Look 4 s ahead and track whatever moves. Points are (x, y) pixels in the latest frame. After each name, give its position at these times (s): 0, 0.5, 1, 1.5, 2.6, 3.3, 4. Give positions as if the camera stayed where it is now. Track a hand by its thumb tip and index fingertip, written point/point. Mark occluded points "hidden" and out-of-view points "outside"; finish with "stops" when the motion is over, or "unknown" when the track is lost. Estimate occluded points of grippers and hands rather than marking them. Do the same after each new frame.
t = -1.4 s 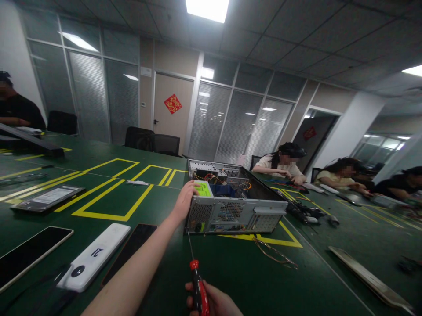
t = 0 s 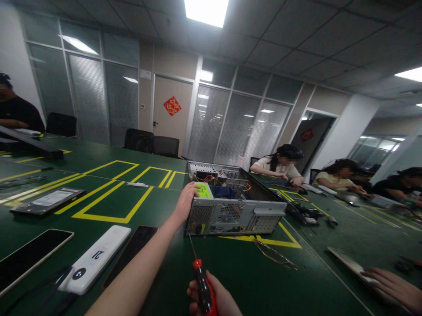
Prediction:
red and black screwdriver: (198, 268) (198, 267) (197, 269) (200, 267) (198, 271) (213, 271) (214, 270)
right hand: (203, 267)/(192, 282) (206, 268)/(189, 281) (206, 266)/(190, 282) (207, 266)/(193, 280) (204, 271)/(192, 279) (216, 268)/(207, 277) (216, 269)/(213, 280)

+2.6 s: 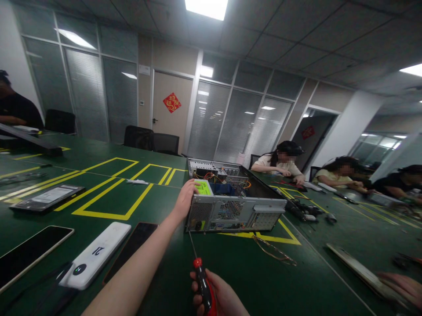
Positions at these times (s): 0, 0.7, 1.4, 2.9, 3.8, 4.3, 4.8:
red and black screwdriver: (198, 267) (213, 267) (214, 266) stops
right hand: (204, 267)/(192, 274) (216, 264)/(207, 273) (216, 265)/(212, 276) (219, 265)/(213, 276) (216, 266)/(208, 272) (215, 267)/(210, 277) (216, 266)/(214, 279)

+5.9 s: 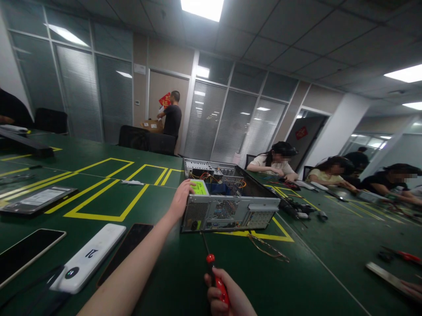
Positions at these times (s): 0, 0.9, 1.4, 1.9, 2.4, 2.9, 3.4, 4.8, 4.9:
red and black screwdriver: (211, 263) (210, 260) (220, 241) (221, 243) (221, 241) (223, 237) (216, 235) (234, 229) (232, 230)
right hand: (213, 265)/(208, 277) (218, 262)/(204, 266) (230, 248)/(215, 246) (229, 248)/(214, 248) (230, 249)/(215, 245) (236, 256)/(222, 258) (232, 266)/(216, 243) (244, 252)/(245, 235) (244, 254)/(241, 237)

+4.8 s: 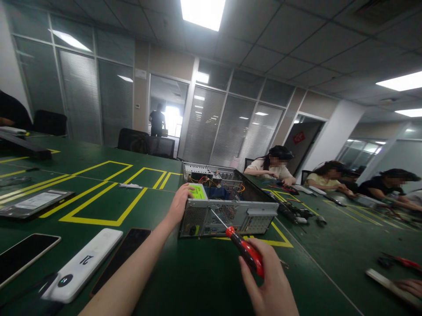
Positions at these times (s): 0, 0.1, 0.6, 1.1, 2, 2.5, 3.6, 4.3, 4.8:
red and black screwdriver: (233, 234) (230, 235) (232, 236) (214, 239) (226, 258) (222, 256) (223, 256) (213, 267) (214, 269)
right hand: (242, 258)/(243, 241) (243, 260)/(239, 243) (244, 263)/(238, 246) (228, 267)/(221, 250) (236, 271)/(234, 262) (232, 269)/(230, 260) (234, 269)/(231, 259) (226, 296)/(210, 273) (223, 293)/(210, 270)

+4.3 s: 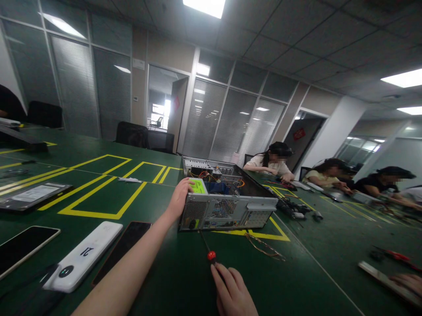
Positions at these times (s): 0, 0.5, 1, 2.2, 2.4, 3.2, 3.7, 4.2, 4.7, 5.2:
right hand: (224, 286)/(209, 264) (221, 283)/(209, 261) (219, 281)/(216, 254) (227, 276)/(224, 251) (225, 274)/(225, 251) (226, 277)/(226, 251) (223, 278)/(224, 251) (223, 276)/(224, 252) (223, 275)/(226, 251) (226, 276)/(219, 263)

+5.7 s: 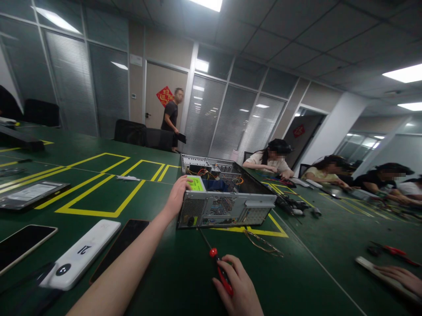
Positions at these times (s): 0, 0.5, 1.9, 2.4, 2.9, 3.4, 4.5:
right hand: (219, 277)/(215, 261) (219, 275)/(221, 250) (221, 277)/(216, 259) (219, 277)/(214, 259) (219, 263)/(218, 270) (221, 264)/(216, 280) (219, 262)/(215, 274)

